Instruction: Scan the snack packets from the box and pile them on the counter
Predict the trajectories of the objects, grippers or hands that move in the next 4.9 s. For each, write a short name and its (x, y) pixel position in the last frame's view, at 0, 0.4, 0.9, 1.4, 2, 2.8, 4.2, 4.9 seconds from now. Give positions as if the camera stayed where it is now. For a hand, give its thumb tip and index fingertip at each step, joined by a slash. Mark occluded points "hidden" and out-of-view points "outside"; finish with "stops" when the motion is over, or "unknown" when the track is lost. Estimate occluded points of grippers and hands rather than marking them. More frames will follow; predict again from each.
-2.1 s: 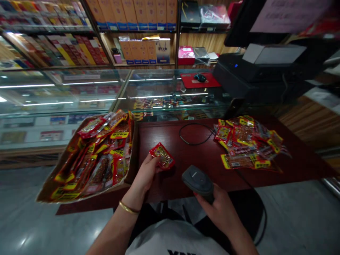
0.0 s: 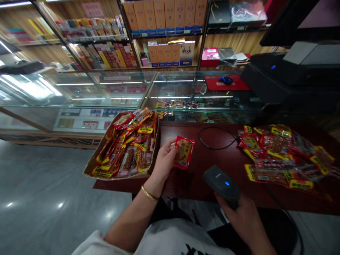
gray handheld barcode scanner: (222, 184) (219, 183) (221, 183) (219, 182) (240, 189) (214, 180) (214, 189) (216, 187)
small red snack packet: (183, 152) (185, 148) (185, 149) (185, 148) (252, 141) stops
yellow-ended snack packet: hidden hidden hidden (144, 158) (144, 158) (141, 160) (183, 155) (186, 157)
left hand: (180, 146)/(178, 140) (184, 147)/(181, 143) (183, 147)/(183, 143) (185, 146)/(184, 143) (244, 141)/(242, 136) (142, 156)/(138, 158) (183, 149)/(185, 149) (191, 154)/(188, 146)
right hand: (218, 194)/(216, 191) (215, 194)/(214, 193) (217, 193)/(216, 192) (219, 192)/(217, 189) (236, 199)/(232, 197) (210, 192)/(210, 189) (213, 200)/(212, 197) (219, 199)/(215, 193)

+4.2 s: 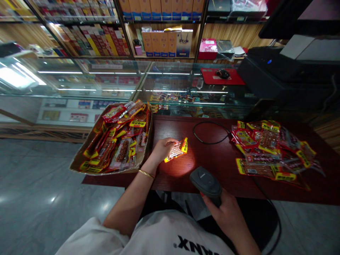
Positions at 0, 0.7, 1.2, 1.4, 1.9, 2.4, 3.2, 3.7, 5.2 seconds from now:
gray handheld barcode scanner: (206, 183) (207, 181) (225, 186) (219, 184) (205, 177) (211, 178) (213, 180) (215, 180) (204, 176)
yellow-ended snack packet: (176, 150) (180, 152) (256, 137) (248, 137) stops
small clear snack packet: hidden hidden hidden hidden (122, 148) (128, 140) (178, 151) (178, 152) (259, 142)
left hand: (176, 144)/(179, 144) (184, 149)/(182, 141) (244, 132)/(242, 126) (213, 141)/(217, 135) (126, 153)/(119, 148) (124, 143)/(126, 137) (175, 156)/(182, 150) (174, 156)/(182, 151) (135, 145)/(133, 145)
right hand: (204, 194)/(203, 191) (209, 192)/(206, 187) (222, 196)/(219, 190) (218, 195)/(216, 191) (202, 188)/(201, 185) (209, 190)/(208, 187) (211, 191)/(208, 187) (212, 190)/(210, 186) (201, 187)/(201, 184)

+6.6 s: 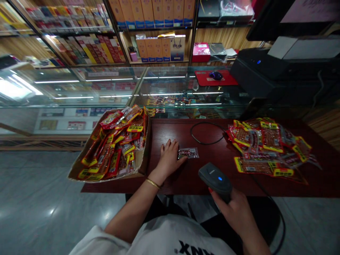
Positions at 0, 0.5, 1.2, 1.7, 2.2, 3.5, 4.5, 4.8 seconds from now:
gray handheld barcode scanner: (215, 179) (215, 178) (217, 178) (218, 178) (218, 178) (205, 177) (218, 180) (213, 179)
small clear snack packet: (188, 153) (184, 154) (183, 154) (183, 154) (183, 152) (271, 140) stops
small clear snack packet: hidden hidden hidden hidden hidden (138, 148) (172, 151) (174, 156)
left hand: (185, 157)/(181, 144) (182, 158)/(185, 149) (183, 160)/(184, 148) (181, 160)/(184, 149) (188, 155)/(188, 147) (144, 151)/(146, 144) (162, 145)/(171, 152) (172, 162)/(172, 156)
right hand: (212, 190)/(211, 187) (213, 189)/(211, 186) (213, 187)/(212, 190) (214, 187)/(213, 189) (217, 188)/(215, 185) (202, 189)/(203, 186) (214, 190)/(212, 187) (210, 189)/(209, 186)

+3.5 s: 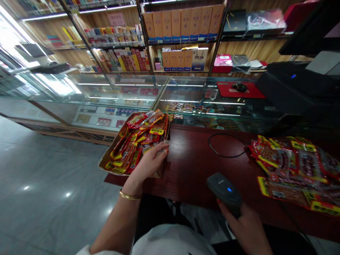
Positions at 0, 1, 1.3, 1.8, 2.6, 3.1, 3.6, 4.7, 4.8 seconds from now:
gray handheld barcode scanner: (224, 191) (240, 197) (234, 195) (229, 193) (233, 194) (246, 199) (258, 206) (228, 192) (229, 192)
small clear snack packet: (160, 149) (193, 157) (192, 162) (194, 161) (195, 163) (234, 164) (291, 156) hidden hidden
small red snack packet: (136, 159) (136, 159) (136, 159) (136, 159) (136, 159) (136, 159) (136, 159) (132, 155) (133, 148)
left hand: (166, 152)/(168, 146) (184, 150)/(191, 158) (190, 169)/(190, 162) (191, 162)/(190, 157) (192, 166)/(190, 158) (231, 164)/(228, 157) (294, 163)/(299, 150) (133, 157)/(135, 158) (134, 150)/(136, 150)
right hand: (220, 203)/(220, 200) (235, 207)/(232, 203) (230, 205)/(228, 202) (225, 204)/(223, 202) (228, 203)/(225, 201) (244, 209)/(238, 205) (257, 216)/(251, 212) (223, 205)/(221, 201) (223, 204)/(222, 201)

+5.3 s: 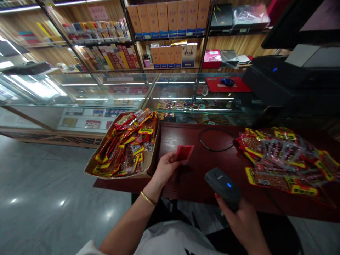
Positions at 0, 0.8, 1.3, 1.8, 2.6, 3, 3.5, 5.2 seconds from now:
gray handheld barcode scanner: (223, 186) (221, 185) (223, 186) (216, 187) (212, 187) (212, 186) (214, 187) (225, 185)
small red snack packet: (184, 153) (178, 159) (184, 156) (180, 156) (179, 155) (179, 155) (180, 156) hidden
left hand: (183, 162)/(184, 155) (181, 163)/(177, 151) (181, 158)/(179, 152) (181, 151)/(179, 149) (180, 151)/(178, 149) (179, 151)/(178, 149) (179, 151)/(178, 148) (110, 151)/(106, 144)
right hand: (217, 197)/(216, 195) (216, 195)/(214, 193) (218, 196)/(216, 194) (213, 198)/(211, 195) (209, 197)/(208, 195) (210, 197)/(207, 195) (213, 198)/(210, 195) (215, 196)/(215, 197)

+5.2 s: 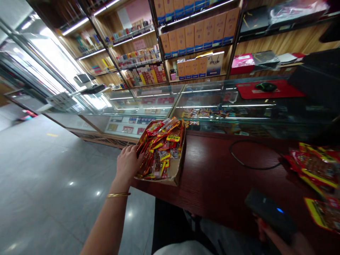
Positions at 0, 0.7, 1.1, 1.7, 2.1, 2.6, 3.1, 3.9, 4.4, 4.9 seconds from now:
gray handheld barcode scanner: (270, 212) (268, 215) (264, 210) (265, 210) (256, 212) (267, 235) (272, 240) outside (293, 250) (282, 239)
long yellow-ended snack packet: (139, 147) (135, 145) (215, 163) (203, 158) (215, 167) (225, 170) (225, 170) (319, 161) stops
long yellow-ended snack packet: hidden hidden hidden hidden hidden hidden hidden hidden (145, 159) (171, 148)
left hand: (143, 152)/(140, 146) (133, 149)/(132, 152) (218, 175)/(217, 162) (205, 162)/(211, 159) (215, 171)/(221, 164) (221, 178)/(227, 166) (219, 176)/(225, 165) (266, 169)/(272, 162) (145, 157)/(143, 154) (168, 156)/(167, 154)
right hand: (256, 224)/(256, 226) (259, 226)/(256, 232) (256, 221)/(255, 228) (256, 221)/(254, 225) (251, 225)/(249, 222) (263, 251)/(260, 243) (266, 254)/(262, 244) outside unknown

